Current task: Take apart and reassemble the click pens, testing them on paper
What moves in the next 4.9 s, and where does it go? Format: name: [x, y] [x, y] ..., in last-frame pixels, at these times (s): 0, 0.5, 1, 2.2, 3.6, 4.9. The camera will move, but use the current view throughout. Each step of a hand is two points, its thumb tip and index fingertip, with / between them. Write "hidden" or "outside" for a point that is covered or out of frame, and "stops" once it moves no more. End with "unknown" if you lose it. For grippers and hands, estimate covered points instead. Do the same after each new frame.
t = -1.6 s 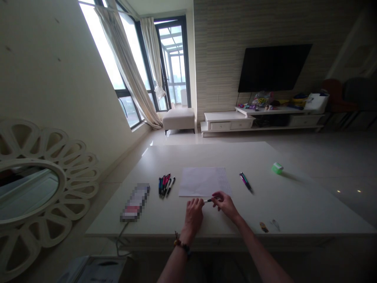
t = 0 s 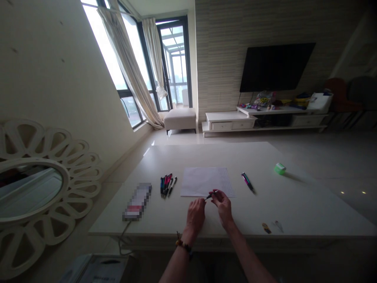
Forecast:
black pen grip section: [209, 197] [222, 189] [226, 201] hidden [224, 208] [224, 208]
thin ink refill: hidden [207, 197] [207, 196] [209, 197] [219, 205] [217, 203]
left hand: [204, 204]/[205, 205] [203, 204]/[205, 206] [203, 204]/[205, 206] [205, 205]/[207, 209] [209, 196]/[206, 193] [206, 207]/[206, 208]
right hand: [212, 194]/[213, 191] [222, 188]/[223, 185] [219, 201]/[220, 198] [212, 202]/[211, 202] [239, 202]/[237, 204] [220, 213]/[220, 210]

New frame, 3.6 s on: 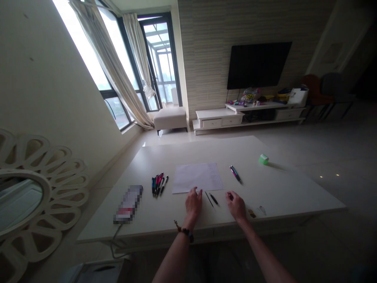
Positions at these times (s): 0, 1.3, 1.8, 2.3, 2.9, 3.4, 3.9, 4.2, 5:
thin ink refill: [209, 199] [207, 197] [204, 198] [200, 189] [198, 195] [199, 197] [199, 200] stops
left hand: [199, 191]/[197, 189] [197, 203]/[197, 204] [192, 203]/[195, 200] [194, 204]/[196, 200] [195, 205]/[196, 200] [195, 205]/[198, 202] [196, 205]/[197, 203] [196, 205]/[198, 204] [197, 205]/[200, 206]
right hand: [228, 194]/[226, 196] [211, 206]/[211, 204] [209, 206]/[208, 206] [195, 194]/[195, 198] [195, 196]/[195, 202] [197, 200]/[196, 205] [220, 196]/[216, 192] [216, 200]/[211, 196] [210, 193]/[211, 192]

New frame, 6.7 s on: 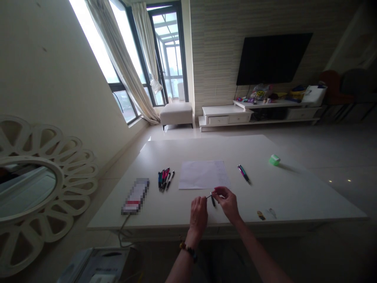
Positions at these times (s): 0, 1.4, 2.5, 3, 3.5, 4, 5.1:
black pen grip section: [213, 200] [218, 189] [212, 200] stops
right hand: [213, 194]/[215, 190] [220, 189]/[218, 191] [213, 198]/[218, 211] [215, 197]/[219, 207] [216, 196]/[219, 206] [216, 197]/[220, 208] [215, 199]/[217, 210]

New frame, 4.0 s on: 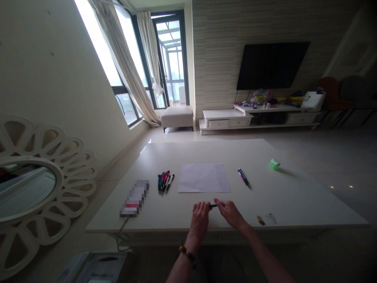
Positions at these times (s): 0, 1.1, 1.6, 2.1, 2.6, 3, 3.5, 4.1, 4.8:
white click pen barrel: [202, 208] [203, 207] [203, 209] [214, 202] [243, 186] [238, 182] [230, 174] [222, 164] [225, 166]
black pen grip section: [214, 205] [213, 206] [214, 207] [205, 189] [233, 193] [229, 191] [224, 183] [215, 167] [219, 169]
left hand: [208, 210]/[210, 207] [207, 210]/[211, 207] [209, 211]/[212, 208] [207, 189]/[210, 193] [208, 195]/[209, 192] [194, 196]/[195, 190] stops
right hand: [216, 201]/[220, 212] [215, 203]/[217, 213] [215, 200]/[218, 213] [213, 215]/[214, 202] [248, 180]/[242, 182] [245, 173]/[246, 183] [236, 164]/[234, 171] [223, 158]/[218, 163] [219, 167]/[218, 169]

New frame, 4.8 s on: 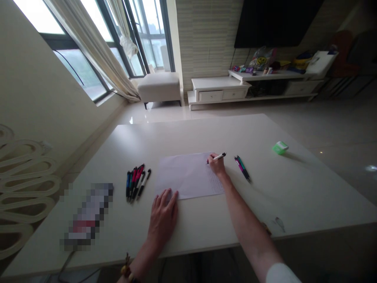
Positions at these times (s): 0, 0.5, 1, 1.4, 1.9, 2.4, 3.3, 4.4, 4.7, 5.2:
white click pen barrel: [217, 158] [217, 158] [219, 153] [208, 165] [236, 168] [240, 175] stops
black pen grip section: [210, 162] [209, 162] [213, 163] [210, 175] [229, 180] [245, 184] stops
white click pen barrel: [145, 180] [145, 180] [145, 180] [145, 180] [145, 180] [145, 180] [167, 178] [186, 207] stops
black pen grip section: [140, 192] [140, 192] [140, 192] [140, 192] [140, 192] [140, 192] [167, 191] [195, 206] stops
left hand: [174, 205]/[178, 192] [175, 205]/[178, 192] [174, 205]/[178, 193] [173, 207]/[177, 195] [172, 207]/[176, 197] [168, 205]/[169, 193] [163, 198]/[166, 201] [182, 222]/[185, 217] [181, 223]/[183, 226] [183, 223]/[186, 219]
right hand: [210, 158]/[208, 161] [210, 158]/[208, 162] [211, 156]/[213, 150] [204, 173]/[207, 158] [237, 172]/[237, 160] [242, 198]/[242, 199] [229, 207]/[226, 208] [199, 205]/[201, 221] [197, 209]/[201, 223] [199, 206]/[202, 224]

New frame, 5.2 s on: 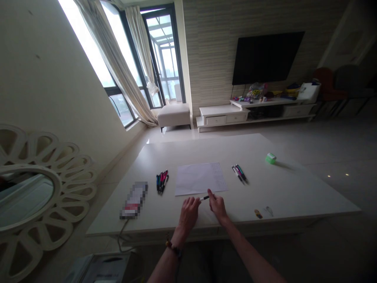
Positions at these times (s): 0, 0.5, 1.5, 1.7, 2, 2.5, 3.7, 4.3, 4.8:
black pen grip section: [207, 197] [205, 198] [206, 198] [206, 198] [207, 199] [206, 198] [216, 186] [207, 192] [218, 188]
thin ink refill: hidden hidden hidden hidden hidden hidden [208, 190] [202, 197] [203, 192]
right hand: [209, 191]/[211, 205] [208, 193]/[209, 203] [209, 195]/[209, 200] [209, 196]/[209, 200] [208, 196]/[209, 199] [208, 196]/[208, 197] [219, 186]/[220, 179] [211, 190]/[211, 183] [219, 185]/[219, 179]

